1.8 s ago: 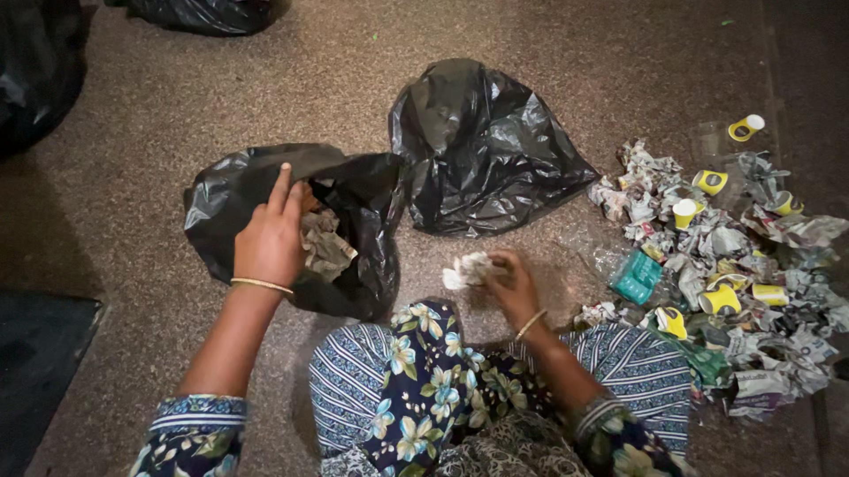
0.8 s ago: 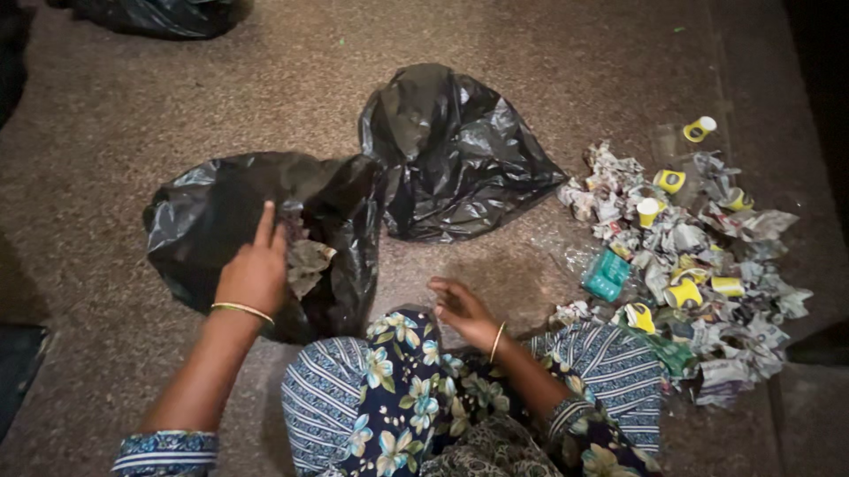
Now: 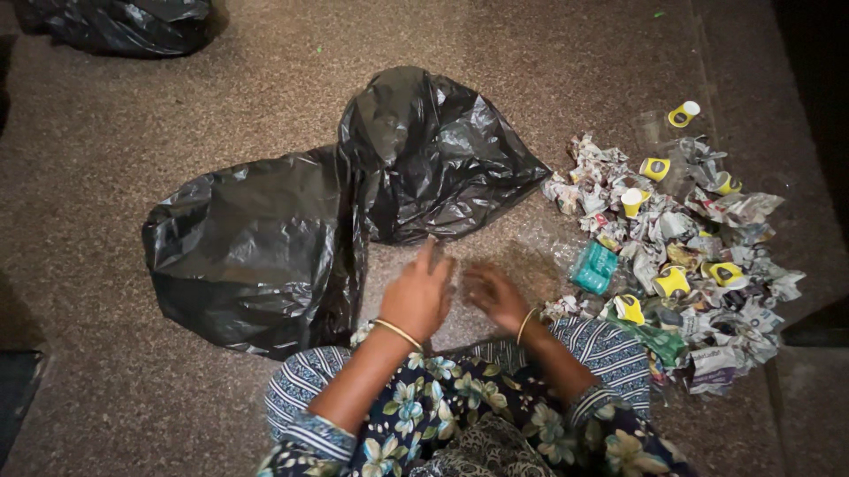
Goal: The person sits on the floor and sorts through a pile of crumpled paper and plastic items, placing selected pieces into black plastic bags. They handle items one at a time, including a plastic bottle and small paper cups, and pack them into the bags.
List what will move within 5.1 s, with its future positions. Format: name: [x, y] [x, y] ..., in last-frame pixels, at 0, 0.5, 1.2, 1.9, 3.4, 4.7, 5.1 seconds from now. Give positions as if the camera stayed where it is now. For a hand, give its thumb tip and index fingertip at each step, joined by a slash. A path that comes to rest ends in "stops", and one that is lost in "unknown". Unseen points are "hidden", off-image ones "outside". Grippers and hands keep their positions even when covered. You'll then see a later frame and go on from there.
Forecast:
black plastic garbage bag: [431, 158] [431, 158] [431, 158] [431, 158] [435, 142] [438, 126] [434, 123]
clear plastic bottle with teal label: [585, 264] [585, 264] [560, 246] [551, 226] [515, 256] [508, 233] [496, 237]
left hand: [446, 293]/[448, 262] [429, 303]/[425, 267] [439, 302]/[431, 266] [442, 303]/[437, 265] [426, 223]/[417, 215] [421, 152]/[392, 113] [398, 151]/[387, 102]
right hand: [470, 295]/[466, 274] [543, 253]/[546, 226] [564, 273]/[575, 225] [541, 249]/[565, 208] [544, 244]/[496, 251] [535, 233]/[507, 229] [520, 236]/[497, 231]

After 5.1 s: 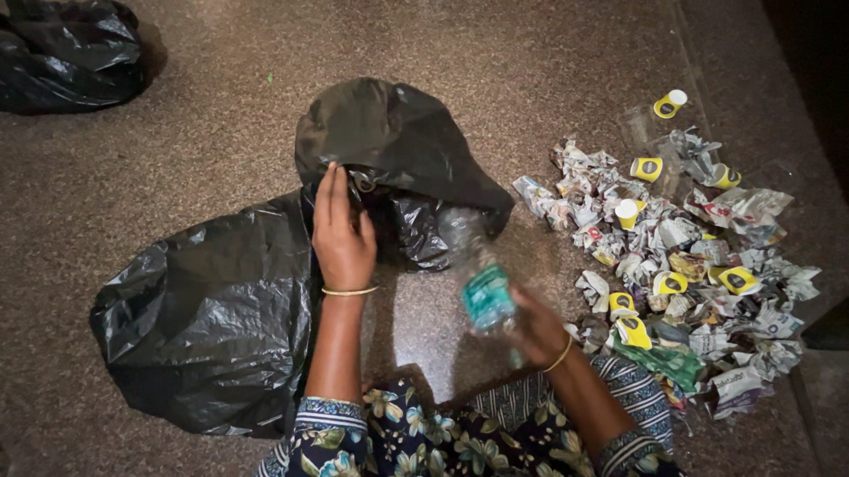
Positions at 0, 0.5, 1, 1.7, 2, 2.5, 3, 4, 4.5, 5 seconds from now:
clear plastic bottle with teal label: [483, 286] [457, 274] [452, 265] [504, 242] [512, 238] [507, 234] [455, 255] [447, 238] [426, 221] [467, 213]
left hand: [360, 213]/[339, 166] [351, 225]/[339, 162] [354, 231]/[344, 164] [357, 239]/[354, 173] [369, 241]/[357, 169] [372, 239]/[352, 168] [373, 239]/[351, 168] [373, 237]/[353, 166] [371, 237]/[350, 166] [358, 237]/[339, 165]
right hand: [509, 284]/[483, 276] [497, 276]/[477, 275] [481, 277]/[459, 261] [551, 255]/[510, 240] [562, 250]/[522, 233] [554, 254]/[510, 232] [509, 263]/[486, 249] [479, 280]/[490, 251] [460, 255]/[470, 235] [482, 207]/[488, 205]

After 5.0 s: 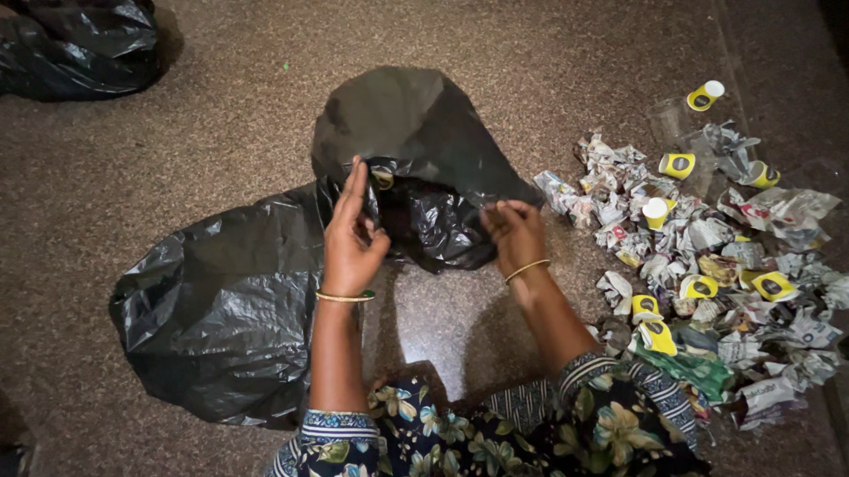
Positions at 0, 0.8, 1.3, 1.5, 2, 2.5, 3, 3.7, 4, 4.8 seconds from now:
clear plastic bottle with teal label: [486, 209] [502, 167] [474, 158] [434, 196] [400, 199] [392, 209] hidden hidden hidden hidden
left hand: [375, 233]/[358, 159] [364, 236]/[364, 165] [359, 234]/[343, 162] [357, 229]/[341, 157] [362, 231]/[343, 161] [364, 231]/[347, 159] [367, 232]/[349, 163] [416, 252]/[402, 195] [434, 259]/[449, 218] [492, 359]/[512, 333]
right hand: [502, 203]/[508, 201] [533, 168]/[527, 181] [508, 176]/[506, 185] [460, 228]/[474, 223] [418, 235]/[434, 223] [420, 245]/[419, 222] [435, 248]/[437, 214] [528, 208]/[555, 169] [531, 222]/[563, 187] [577, 280]/[574, 262]

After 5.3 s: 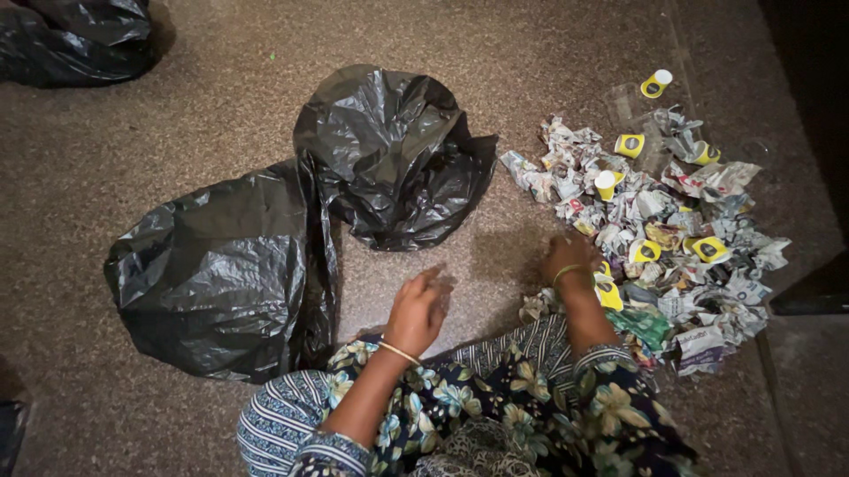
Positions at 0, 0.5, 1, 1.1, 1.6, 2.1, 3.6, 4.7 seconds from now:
newspaper scrap with crossword and green leaf print: hidden hidden [541, 239] [523, 246] [477, 276] [452, 286] [441, 282] [441, 287]
left hand: [438, 304]/[450, 286] [434, 302]/[442, 286] [438, 302]/[445, 286] [438, 303]/[445, 285] [444, 303]/[448, 277] [459, 306]/[447, 277] [439, 289]/[435, 268] [438, 281]/[437, 270]
right hand: [549, 255]/[552, 244] [544, 261]/[557, 247] [539, 246]/[546, 233] [533, 246]/[532, 234] [487, 279]/[486, 260] [465, 289]/[462, 267] [466, 288]/[460, 260] [444, 303]/[453, 269]

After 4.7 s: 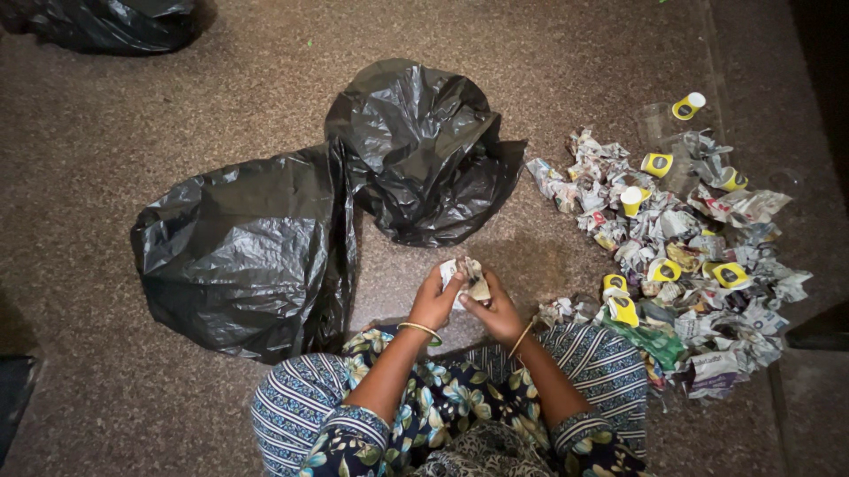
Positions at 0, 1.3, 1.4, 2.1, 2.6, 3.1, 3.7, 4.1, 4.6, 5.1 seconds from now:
newspaper scrap with crossword and green leaf print: [463, 281] [470, 278] [472, 278] [475, 278] [482, 275] [478, 278] [453, 263] [468, 277] [467, 264] [466, 265]
left hand: [459, 275]/[458, 265] [432, 262]/[435, 264] [427, 261]/[427, 255] [433, 272]/[427, 254] [471, 280]/[448, 240] [451, 273]/[445, 265] [440, 267]/[435, 261] [460, 282]/[457, 273] [433, 259]/[428, 259] [418, 254]/[423, 261]
right hand: [463, 297]/[473, 265] [515, 267]/[513, 265] [514, 269]/[514, 263] [521, 268]/[524, 264] [524, 268]/[531, 262] [517, 267]/[520, 256] [485, 272]/[498, 250] [480, 285]/[488, 257] [503, 270]/[502, 263] [508, 268]/[505, 259]

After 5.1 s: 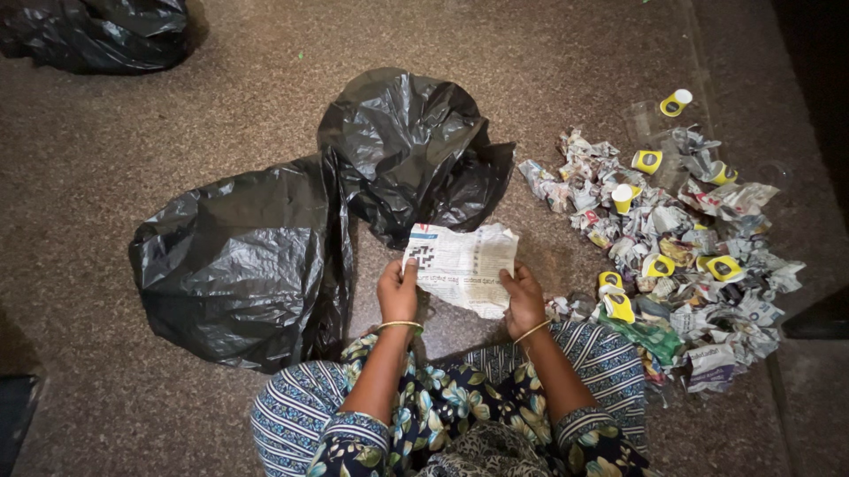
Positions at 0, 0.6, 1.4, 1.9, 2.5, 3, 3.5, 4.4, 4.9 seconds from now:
newspaper scrap with crossword and green leaf print: [460, 269] [459, 275] [461, 281] [463, 290] [450, 292] [453, 297] [464, 308] [304, 248] [258, 243]
left hand: [413, 260]/[418, 267] [408, 260]/[415, 264] [457, 275]/[426, 241] [469, 307]/[465, 276] [439, 295]/[450, 287] [461, 301]/[458, 277] [469, 307]/[469, 289] [307, 248]/[307, 252] [271, 248]/[248, 243]
right hand: [502, 271]/[500, 262] [502, 272]/[500, 261] [497, 285]/[481, 280] [482, 289]/[478, 265] [453, 320]/[455, 277] [457, 317]/[449, 289] [466, 310]/[462, 297] [456, 313]/[450, 302] [459, 315]/[453, 305]

